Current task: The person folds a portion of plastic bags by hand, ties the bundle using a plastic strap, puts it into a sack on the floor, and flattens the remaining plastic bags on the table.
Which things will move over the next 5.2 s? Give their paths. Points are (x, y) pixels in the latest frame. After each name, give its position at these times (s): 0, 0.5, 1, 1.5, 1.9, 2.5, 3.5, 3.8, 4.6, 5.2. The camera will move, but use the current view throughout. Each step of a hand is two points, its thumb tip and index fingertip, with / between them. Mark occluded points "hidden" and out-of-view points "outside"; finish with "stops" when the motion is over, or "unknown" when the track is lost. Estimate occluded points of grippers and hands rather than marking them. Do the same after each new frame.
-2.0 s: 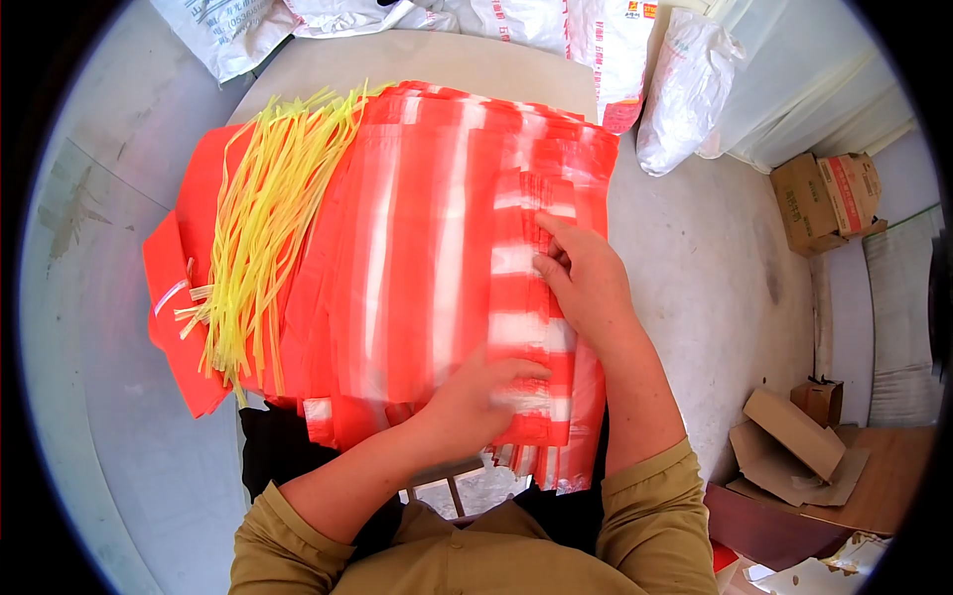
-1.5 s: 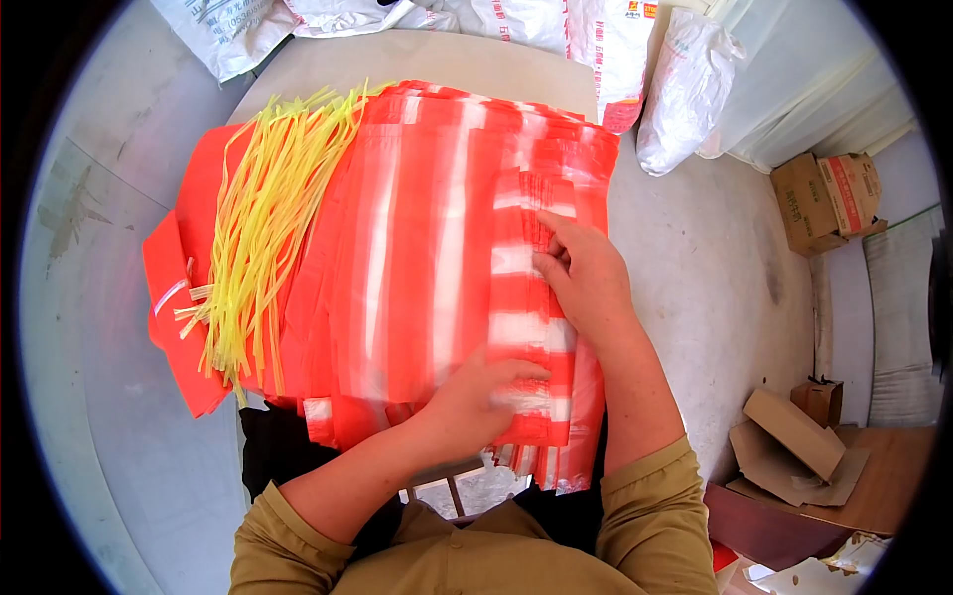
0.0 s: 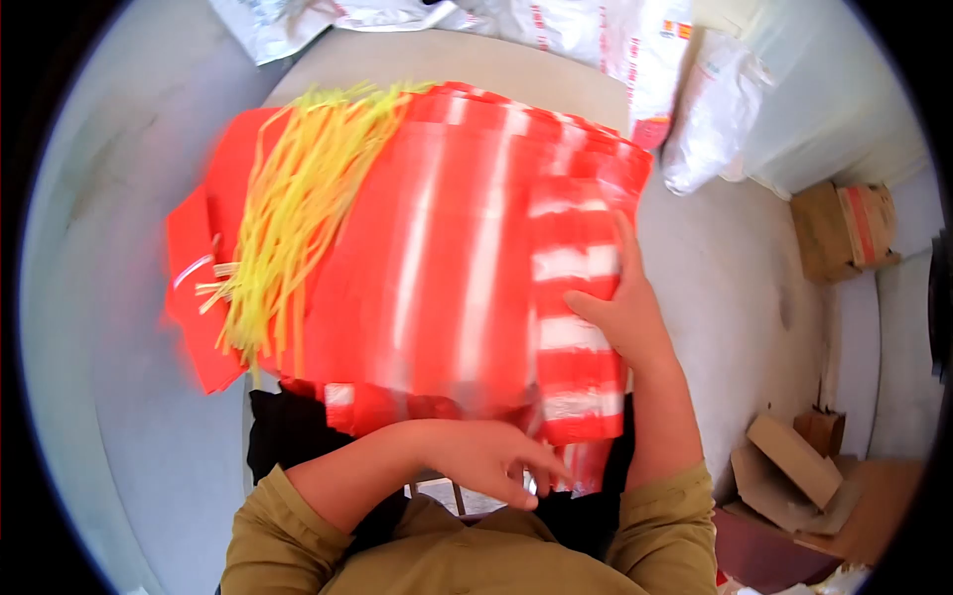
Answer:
folded bundle of red-and-white striped plastic bags: (575, 309) (587, 301) (591, 302) (552, 331) (567, 315) (569, 327) (562, 333) (562, 333) (570, 337) (577, 338)
yellow plastic strap: hidden hidden hidden (473, 224) (493, 245) (507, 275) (511, 300) (622, 329) (627, 358) (570, 313)
left hand: (530, 505)/(572, 477) (324, 263)/(327, 250) (312, 260)/(312, 254) (494, 316)/(542, 289) (542, 352)/(509, 269) (548, 368)/(544, 292) (474, 305)/(478, 298) (500, 344)/(512, 311) (537, 365)/(552, 327) (508, 377)/(527, 352)
right hand: (575, 295)/(616, 212) (586, 294)/(625, 213) (591, 282)/(628, 213) (561, 290)/(594, 230) (566, 312)/(617, 226) (633, 322)/(628, 287) (645, 342)/(654, 344) (653, 343)/(661, 347) (653, 382)/(650, 377) (615, 345)/(606, 332)

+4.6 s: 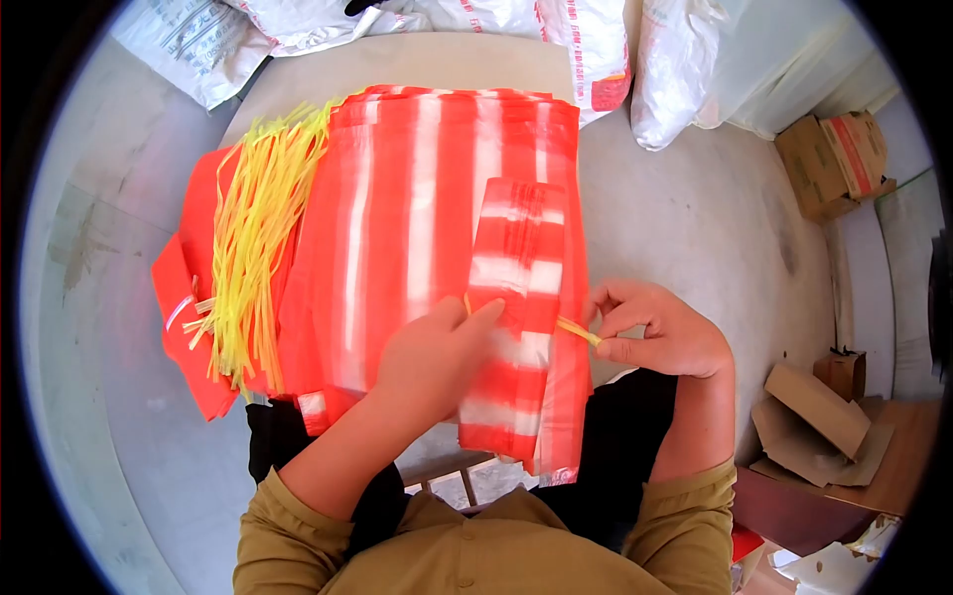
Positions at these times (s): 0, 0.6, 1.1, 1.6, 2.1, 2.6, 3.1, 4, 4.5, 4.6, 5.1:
folded bundle of red-and-white striped plastic bags: (511, 315) (514, 315) (510, 318) (528, 301) (526, 287) (524, 293) (516, 293) (521, 304) (523, 304) (524, 305) (517, 297)
yellow plastic strap: (573, 329) (503, 290) (535, 249) (565, 245) (489, 284) (510, 314) (512, 278) (509, 298) (513, 299) (513, 298) (499, 301)
left hand: (483, 349)/(491, 307) (453, 366)/(467, 338) (465, 410)/(478, 360) (491, 388)/(504, 339) (505, 378)/(521, 310) (494, 320)/(500, 282) (499, 307)/(495, 298) (475, 303)/(467, 303) (467, 309)/(454, 311) (465, 309)/(452, 311) (482, 312)/(464, 316)
right hand: (603, 352)/(600, 347) (557, 316)/(546, 304) (556, 296)/(544, 283) (591, 302)/(583, 293) (517, 322)/(503, 308) (511, 321)/(508, 313) (523, 305)/(505, 293) (545, 296)/(537, 277) (553, 301)/(543, 283) (555, 301)/(546, 280) (510, 304)/(524, 305)

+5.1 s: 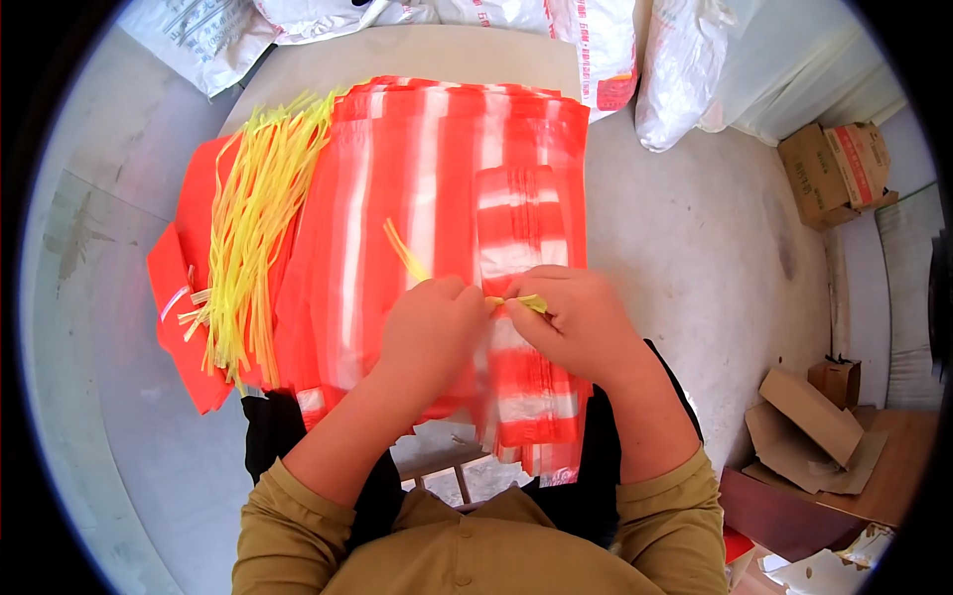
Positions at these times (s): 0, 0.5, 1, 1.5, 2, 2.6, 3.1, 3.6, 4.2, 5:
folded bundle of red-and-white striped plastic bags: (521, 297) (520, 294) (525, 291) (519, 310) (511, 311) (509, 313) (507, 314) (507, 311) (438, 390) (533, 512)
yellow plastic strap: (503, 300) (491, 292) (539, 322) (506, 299) (498, 296) (501, 298) (501, 309) (502, 309) (450, 346) (523, 471)
left hand: (484, 311)/(466, 315) (474, 307)/(456, 309) (497, 329)/(512, 309) (493, 311)/(490, 306) (493, 304)/(491, 301) (487, 307)/(486, 306) (487, 305)/(486, 304) (453, 294)/(455, 268) (462, 373)/(447, 324) (493, 472)/(513, 455)
right hand: (515, 305)/(529, 306) (509, 304)/(527, 307) (502, 308)/(514, 300) (513, 319)/(517, 304) (507, 303)/(491, 281) (512, 305)/(502, 281) (517, 309)/(505, 302) (541, 322)/(532, 301) (522, 355)/(505, 301) (527, 544)/(534, 489)

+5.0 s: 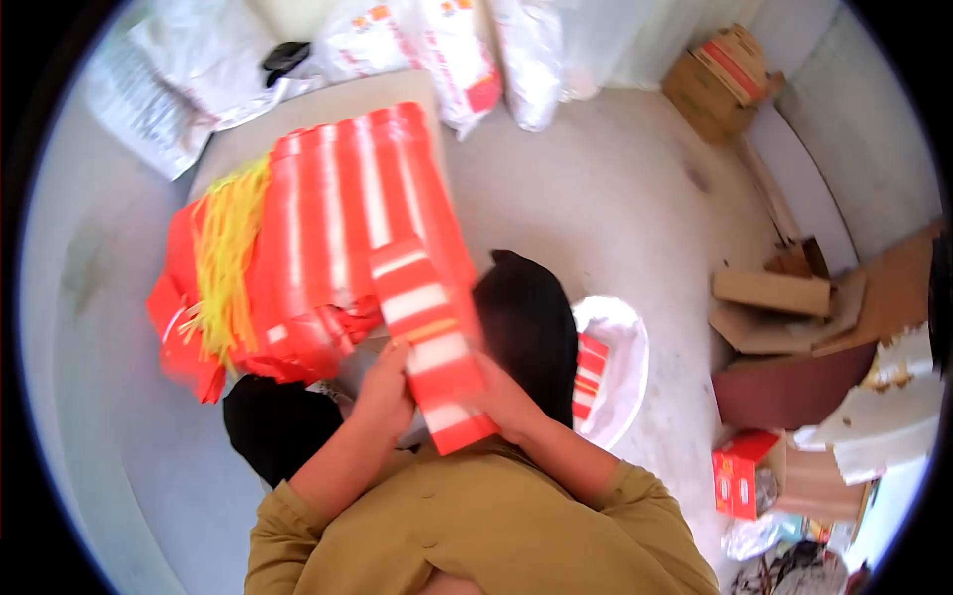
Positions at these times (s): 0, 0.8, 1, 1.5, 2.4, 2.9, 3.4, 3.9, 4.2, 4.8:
folded bundle of red-and-white striped plastic bags: (430, 342) (615, 397) (618, 361) (592, 380) (588, 387) (586, 387) (585, 388) (602, 360) stops
yellow plastic strap: (427, 330) (597, 351) (620, 354) (592, 378) (586, 391) (582, 389) (579, 390) hidden hidden hidden
left hand: (405, 336)/(422, 328) (522, 368)/(532, 386) (521, 367)/(533, 386) (513, 372)/(526, 390) (517, 370)/(527, 392) (514, 373)/(524, 396) (512, 376)/(523, 397) (525, 375)/(534, 392) (508, 375)/(521, 369) (334, 270)/(326, 238)
right hand: (450, 394)/(448, 353) (616, 396)/(614, 381) (615, 382)/(614, 370) (582, 402)/(581, 390) (563, 431)/(580, 418) (577, 395)/(597, 382) (575, 401)/(590, 384) (581, 340)/(584, 330) (570, 302)/(564, 291) (487, 316)/(491, 287)

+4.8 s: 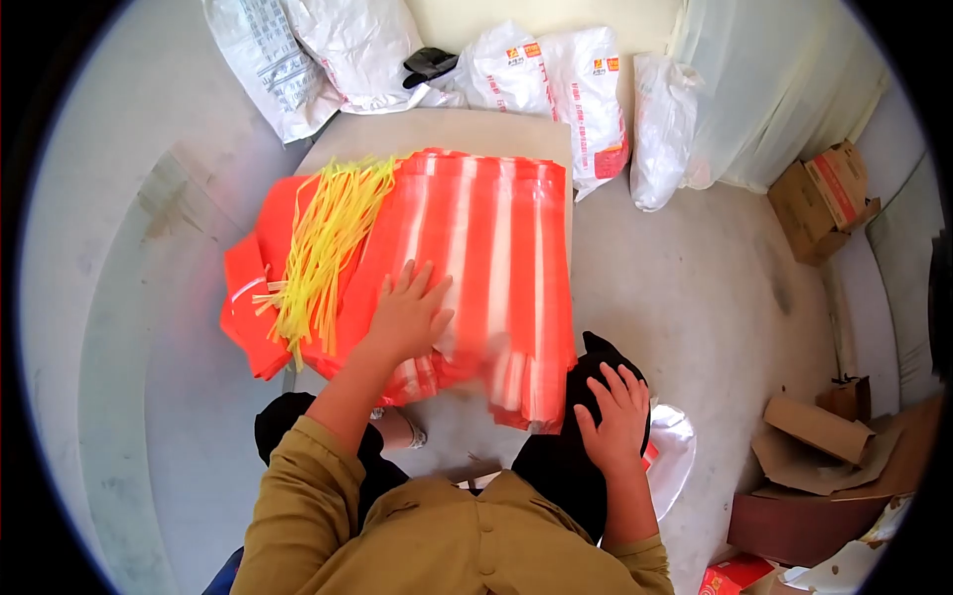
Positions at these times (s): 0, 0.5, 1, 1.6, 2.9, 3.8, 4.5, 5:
left hand: (445, 313)/(445, 278) (452, 280)/(447, 234) (434, 257)/(435, 218) (389, 308)/(379, 278) (495, 246)/(505, 205) (539, 198)/(549, 170) (541, 200)/(549, 164) (457, 188)/(462, 154)

